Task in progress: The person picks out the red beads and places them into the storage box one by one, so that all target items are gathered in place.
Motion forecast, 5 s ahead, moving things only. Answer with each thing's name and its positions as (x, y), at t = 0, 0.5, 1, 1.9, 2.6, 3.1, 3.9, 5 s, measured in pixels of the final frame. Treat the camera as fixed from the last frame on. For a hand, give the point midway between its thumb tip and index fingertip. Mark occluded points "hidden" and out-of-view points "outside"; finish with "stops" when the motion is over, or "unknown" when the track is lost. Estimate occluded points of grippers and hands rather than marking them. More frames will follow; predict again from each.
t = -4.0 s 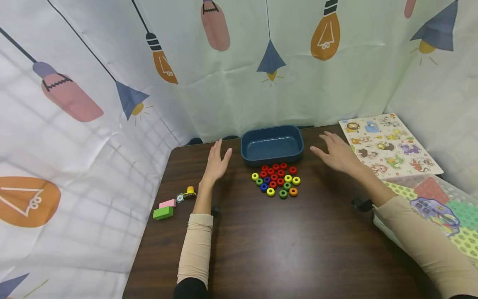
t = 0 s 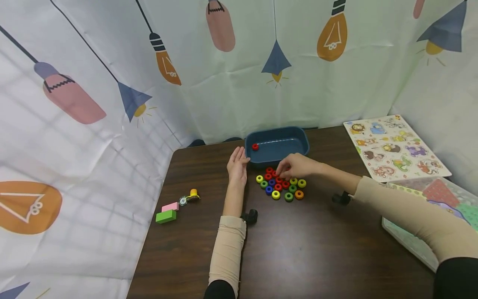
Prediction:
red ring bead: (285, 184) (283, 185) (275, 166) (261, 145) stops
red ring bead: (278, 188) (278, 188) (278, 188) (278, 188) (278, 188) (275, 190) (273, 190) (271, 144)
right hand: (274, 176) (274, 185) (267, 164) (255, 142) (263, 172) (266, 188) (264, 188) (266, 141)

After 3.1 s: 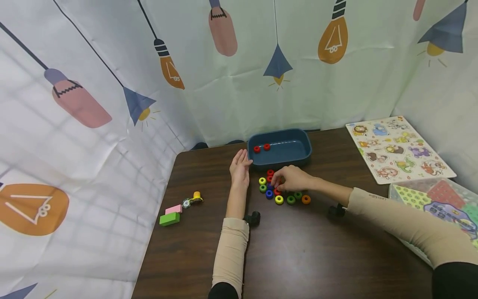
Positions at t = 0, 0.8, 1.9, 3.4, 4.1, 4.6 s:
red ring bead: (277, 192) (275, 192) (274, 146) stops
red ring bead: (279, 182) (279, 182) (279, 182) (278, 186) (284, 144) (281, 145)
right hand: (269, 189) (266, 189) (269, 143) (268, 184) (276, 139) (273, 141)

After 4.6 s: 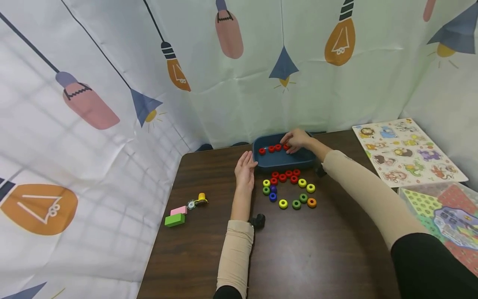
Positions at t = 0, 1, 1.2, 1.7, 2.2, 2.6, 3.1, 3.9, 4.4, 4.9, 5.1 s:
red ring bead: (294, 179) (294, 180) (292, 183) (289, 179) (291, 143) stops
red ring bead: (282, 178) (282, 178) (282, 178) (282, 178) (282, 178) (282, 178) (282, 178) (284, 186) (278, 180) (266, 156) (263, 155)
right hand: (278, 143) (284, 178) (284, 182) (281, 175) (284, 139) (285, 143) (281, 147) (275, 185) (268, 177) (258, 152) (256, 152)

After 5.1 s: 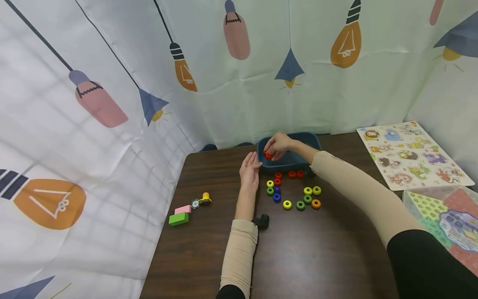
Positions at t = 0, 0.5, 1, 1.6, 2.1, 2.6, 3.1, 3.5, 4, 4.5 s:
red ring bead: (277, 182) (277, 182) (277, 182) (279, 183) (275, 165) (274, 156) stops
red ring bead: (279, 175) (279, 175) (279, 175) (279, 175) (279, 175) (279, 175) (279, 175) (279, 175) (275, 181) (274, 185)
right hand: (260, 152) (263, 154) (266, 176) (270, 184) (265, 162) (267, 154) (269, 151) (270, 164) (272, 181) (265, 183)

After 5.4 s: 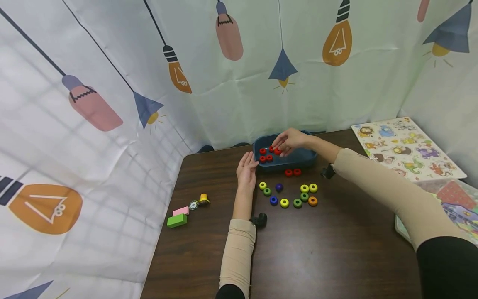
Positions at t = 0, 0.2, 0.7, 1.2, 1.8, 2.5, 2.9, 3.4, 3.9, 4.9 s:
red ring bead: (288, 173) (288, 173) (288, 173) (288, 173) (288, 174) (288, 175) (289, 183) (286, 186) (283, 168) (283, 155)
right hand: (270, 148) (273, 147) (271, 153) (278, 160) (283, 180) (282, 176) (281, 179) (278, 183) (275, 165) (278, 153)

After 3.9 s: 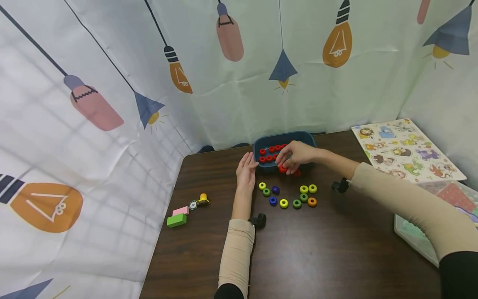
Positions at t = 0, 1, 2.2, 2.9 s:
red ring bead: (283, 169) (283, 156) stops
red ring bead: (297, 173) (297, 173) (296, 182) (294, 163)
right hand: (274, 165) (278, 154) (287, 181) (286, 159)

